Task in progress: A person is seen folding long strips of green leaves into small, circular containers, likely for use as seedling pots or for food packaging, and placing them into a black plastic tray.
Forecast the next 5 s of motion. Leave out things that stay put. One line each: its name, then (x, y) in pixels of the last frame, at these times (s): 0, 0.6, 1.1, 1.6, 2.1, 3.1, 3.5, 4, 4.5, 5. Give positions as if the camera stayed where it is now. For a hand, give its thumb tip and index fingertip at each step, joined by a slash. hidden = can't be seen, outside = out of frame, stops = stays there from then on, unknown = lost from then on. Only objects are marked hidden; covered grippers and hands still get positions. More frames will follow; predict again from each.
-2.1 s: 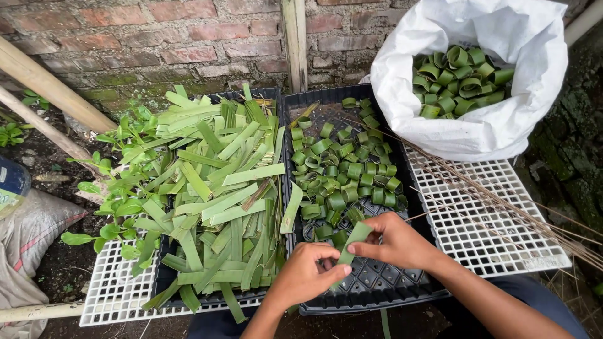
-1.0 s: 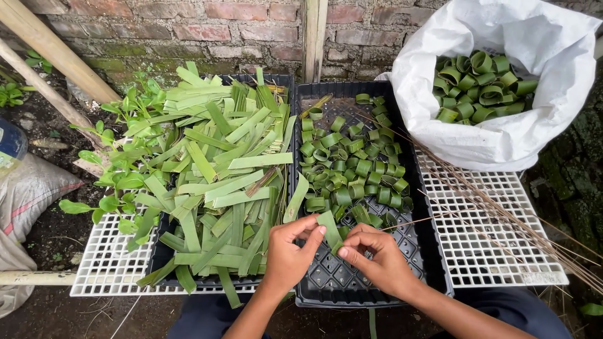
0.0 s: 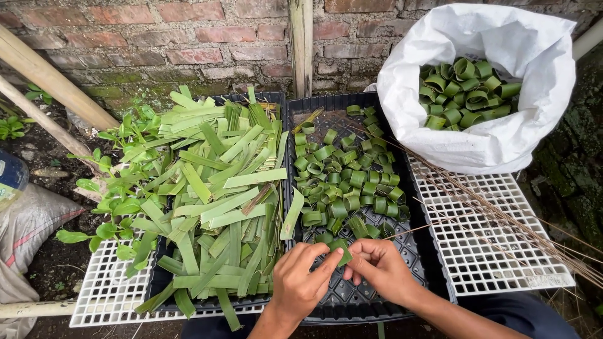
green leaf strip: (339, 250) (340, 246) (337, 248) (333, 242) (296, 231) (326, 249) (329, 249) (334, 255) stops
left hand: (329, 254)/(340, 248) (329, 256)/(332, 252) (334, 257)/(339, 262) (337, 253)/(338, 244) (301, 238)/(306, 238) (332, 261)/(337, 251) (334, 261)/(333, 272) (334, 265)/(339, 264) (336, 266)/(338, 258) (339, 268)/(339, 259)
right hand: (344, 255)/(343, 268) (346, 253)/(343, 263) (343, 256)/(339, 263) (341, 254)/(338, 257) (340, 267)/(339, 264) (342, 261)/(342, 254) (343, 261)/(346, 258) (346, 264)/(351, 271) (344, 262)/(344, 257) (344, 265)/(345, 261)

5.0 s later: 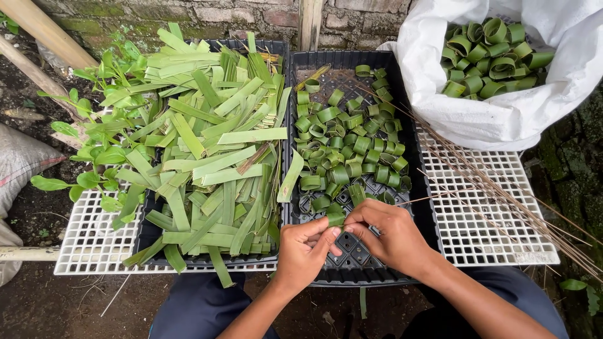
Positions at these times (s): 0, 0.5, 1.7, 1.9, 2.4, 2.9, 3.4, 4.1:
green leaf strip: (335, 219) (340, 220) (340, 230) (340, 230) (340, 233) (338, 230) stops
left hand: (339, 232)/(338, 223) (338, 232)/(341, 225) (339, 235)/(344, 236) (337, 234)/(342, 238) (338, 237)/(342, 240) (337, 236)/(342, 239) (336, 234)/(337, 234) (335, 232)/(335, 238)

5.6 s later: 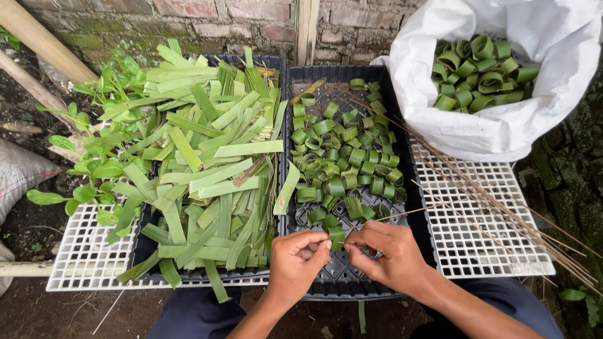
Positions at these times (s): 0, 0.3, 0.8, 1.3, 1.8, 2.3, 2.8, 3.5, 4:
left hand: (330, 244)/(333, 239) (330, 244)/(333, 244) (329, 243)/(333, 242) (332, 247)/(337, 250) (331, 252)/(332, 256) (332, 250)/(335, 247) (334, 254)/(335, 253) (342, 245)/(341, 249) (333, 246)/(337, 240)

